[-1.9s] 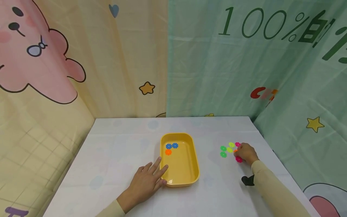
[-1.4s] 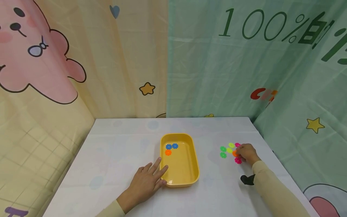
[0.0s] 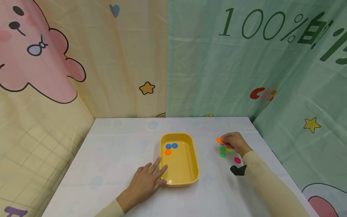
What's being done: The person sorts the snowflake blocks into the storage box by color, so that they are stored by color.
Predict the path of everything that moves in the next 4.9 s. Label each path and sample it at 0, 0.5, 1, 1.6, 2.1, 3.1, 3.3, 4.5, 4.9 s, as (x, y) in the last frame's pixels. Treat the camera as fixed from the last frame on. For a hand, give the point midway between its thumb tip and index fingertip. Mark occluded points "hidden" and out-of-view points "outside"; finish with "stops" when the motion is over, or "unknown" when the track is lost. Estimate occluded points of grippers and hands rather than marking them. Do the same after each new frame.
orange snowflake block: (220, 140) (212, 138) (199, 136) (186, 138) (181, 140) (174, 150) stops
right hand: (221, 139) (212, 136) (199, 134) (186, 136) (181, 138) (175, 148) (175, 148) (177, 144) (190, 140)

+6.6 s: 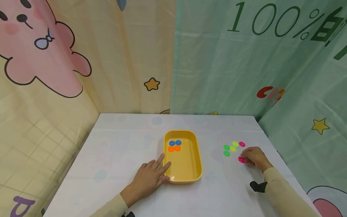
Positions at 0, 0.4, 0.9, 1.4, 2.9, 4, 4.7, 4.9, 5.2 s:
pink snowflake block: (241, 159) (241, 160) (241, 159) (240, 159) (236, 154) (220, 139) (202, 133) (198, 133) (192, 134)
right hand: (243, 156) (241, 158) (241, 160) (240, 160) (239, 153) (222, 138) (203, 131) (199, 132) (192, 133)

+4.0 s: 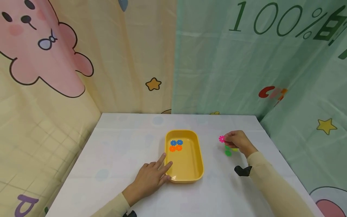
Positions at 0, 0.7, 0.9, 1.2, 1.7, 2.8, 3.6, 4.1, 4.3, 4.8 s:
pink snowflake block: (222, 139) (204, 133) (199, 133) (193, 134) (184, 138) (174, 149) (172, 154) stops
right hand: (223, 138) (205, 131) (201, 132) (193, 133) (185, 137) (174, 150) (173, 153) (174, 155) (173, 155) (177, 146)

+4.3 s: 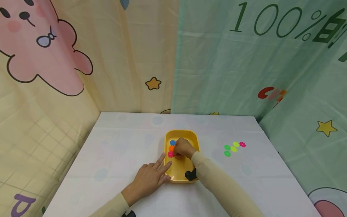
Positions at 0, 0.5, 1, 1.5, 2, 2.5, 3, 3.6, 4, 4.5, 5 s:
right hand: (173, 155) (176, 146) (202, 133) (231, 137) (250, 140) (252, 140) (248, 142) (245, 144) (243, 146) stops

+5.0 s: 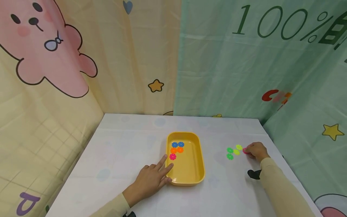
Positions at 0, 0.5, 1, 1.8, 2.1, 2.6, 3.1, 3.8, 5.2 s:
pink snowflake block: (246, 151) (245, 145) (236, 137) (219, 130) (214, 130) (206, 131) (199, 131) (187, 137) (179, 150)
right hand: (247, 151) (247, 145) (237, 135) (220, 129) (215, 129) (207, 130) (199, 130) (187, 136) (179, 149)

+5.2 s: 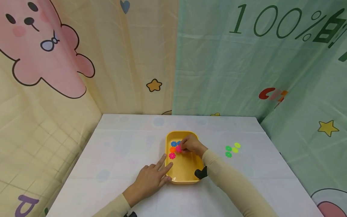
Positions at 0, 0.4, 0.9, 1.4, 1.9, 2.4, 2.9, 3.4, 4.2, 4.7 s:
right hand: (179, 148) (179, 152) (179, 154) (179, 151) (182, 143) (197, 138) (208, 140) (218, 143) (232, 145) (238, 149)

